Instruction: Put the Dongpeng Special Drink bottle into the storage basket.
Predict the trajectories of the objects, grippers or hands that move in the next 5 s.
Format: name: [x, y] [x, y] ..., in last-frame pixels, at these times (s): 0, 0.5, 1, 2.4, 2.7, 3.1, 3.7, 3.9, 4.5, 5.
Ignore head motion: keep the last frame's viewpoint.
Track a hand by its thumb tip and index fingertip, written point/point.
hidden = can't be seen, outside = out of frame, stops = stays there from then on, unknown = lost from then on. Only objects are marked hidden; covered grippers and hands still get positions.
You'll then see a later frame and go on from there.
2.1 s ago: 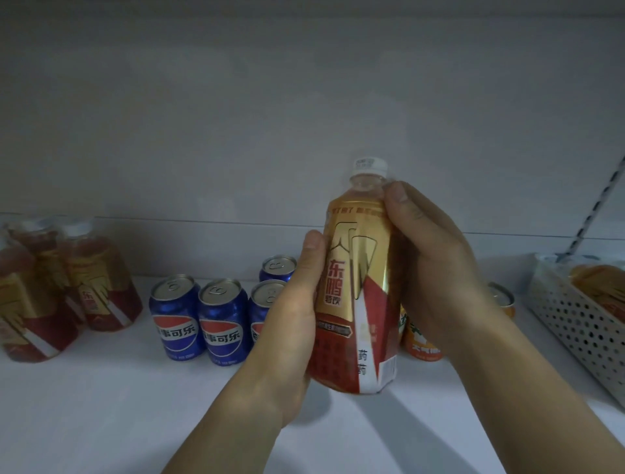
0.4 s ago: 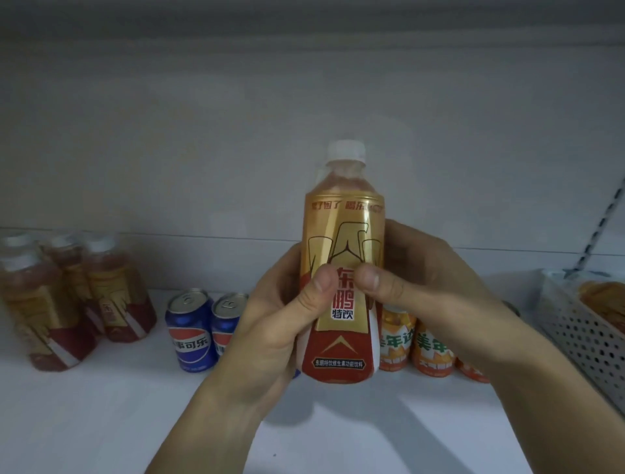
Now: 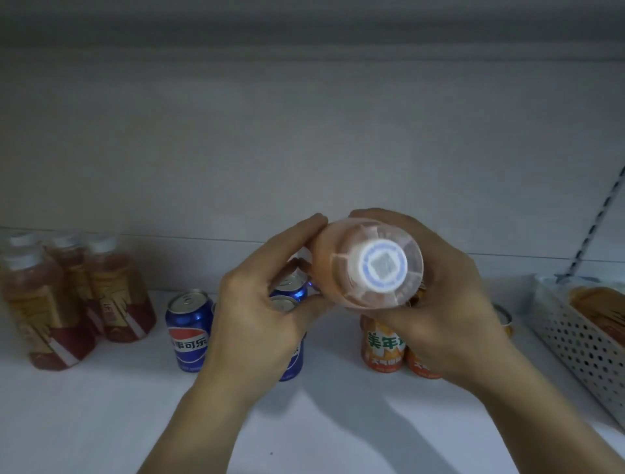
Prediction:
gold and red Dongpeng drink bottle: [363, 264] [358, 278] [412, 322] outside outside outside outside outside outside outside
gold and red Dongpeng drink bottle: [21, 243] [21, 243] [21, 243] [21, 243] [21, 243] [21, 243] [22, 246] [22, 247] [23, 250] [7, 145]
left hand: [344, 295]/[322, 224] [349, 270]/[338, 245] [361, 270]/[385, 294] outside outside outside outside outside outside outside
right hand: [341, 304]/[358, 223] [378, 254]/[390, 228] [392, 242]/[389, 270] outside outside outside outside outside [27, 252]/[37, 243] outside/[24, 64]

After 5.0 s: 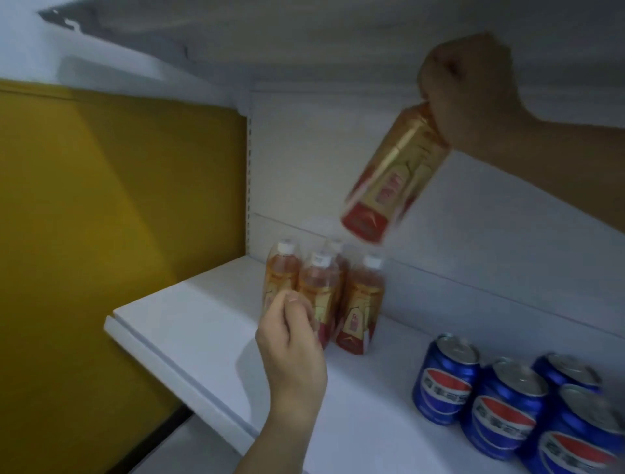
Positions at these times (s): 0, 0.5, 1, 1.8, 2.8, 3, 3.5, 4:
gold and red Dongpeng drink bottle: [398, 171] outside outside outside outside outside outside outside
left hand: [293, 293]/[314, 319] outside outside outside outside outside outside outside
right hand: [429, 76]/[431, 103] outside outside outside outside outside outside outside

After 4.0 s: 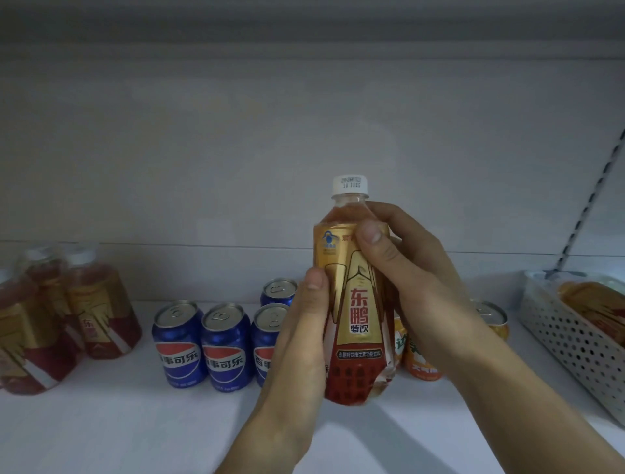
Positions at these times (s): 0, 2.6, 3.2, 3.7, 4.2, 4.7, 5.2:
gold and red Dongpeng drink bottle: [354, 295] [348, 257] [333, 261] [322, 274] [349, 271] [364, 289] [425, 288]
left hand: [326, 278]/[361, 269] [274, 272]/[322, 269] [294, 267]/[302, 255] [281, 270]/[306, 259] [318, 283]/[324, 256] [311, 282]/[323, 262] [399, 284]/[330, 239]
right hand: [364, 230]/[345, 215] [410, 271]/[430, 208] [384, 307]/[391, 243] [380, 336]/[377, 266] [392, 329]/[387, 267] [412, 351]/[432, 253] [459, 364]/[492, 261]

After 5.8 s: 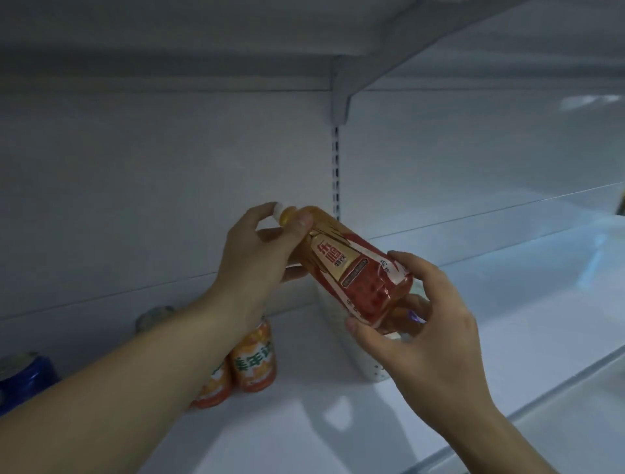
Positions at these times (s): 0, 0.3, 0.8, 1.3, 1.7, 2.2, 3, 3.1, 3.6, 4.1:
gold and red Dongpeng drink bottle: [342, 262] [393, 255] [406, 288] [398, 284] [411, 300] [575, 347] hidden hidden hidden hidden
white perforated storage basket: [359, 337] [359, 337] [359, 337] [383, 348] [406, 376] outside hidden hidden hidden hidden
gold and red Dongpeng drink bottle: outside outside outside [385, 311] [421, 356] hidden hidden hidden hidden hidden
left hand: [308, 215]/[290, 205] [387, 213]/[362, 216] [405, 262]/[362, 255] [387, 263]/[362, 286] [372, 292]/[345, 291] [506, 333]/[486, 311] unknown
right hand: [343, 326]/[384, 254] [384, 289]/[422, 253] [404, 308]/[441, 285] [443, 342]/[460, 305] [464, 301]/[462, 327] outside unknown

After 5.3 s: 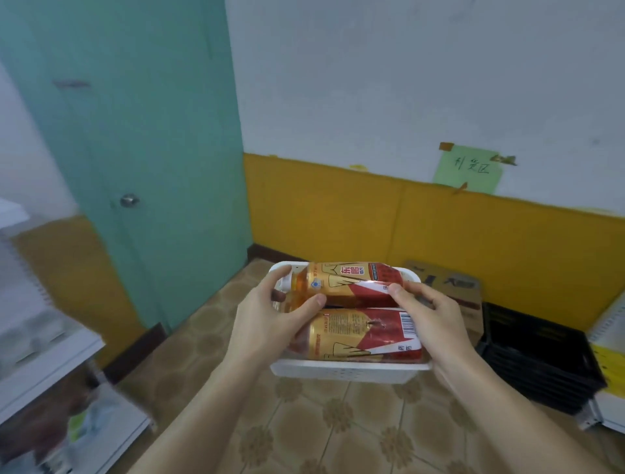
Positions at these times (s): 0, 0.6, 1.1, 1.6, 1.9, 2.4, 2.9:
gold and red Dongpeng drink bottle: [344, 283] [364, 185] [370, 205] [359, 267] [355, 280] [359, 284] [359, 284]
white perforated storage basket: [350, 334] [363, 203] [368, 213] [357, 274] [355, 287] stops
gold and red Dongpeng drink bottle: [353, 334] [363, 205] [369, 217] [357, 277] [354, 289] stops
left hand: [324, 289]/[298, 257] [354, 182]/[346, 176] [363, 206]/[355, 199] [354, 268]/[348, 264] [351, 281]/[345, 277] [352, 285]/[349, 280] [350, 285]/[350, 281]
right hand: [389, 277]/[391, 275] [386, 186]/[391, 190] [383, 209]/[391, 212] [367, 271]/[373, 273] [363, 284]/[370, 287] [364, 291]/[370, 291] [366, 287]/[373, 287]

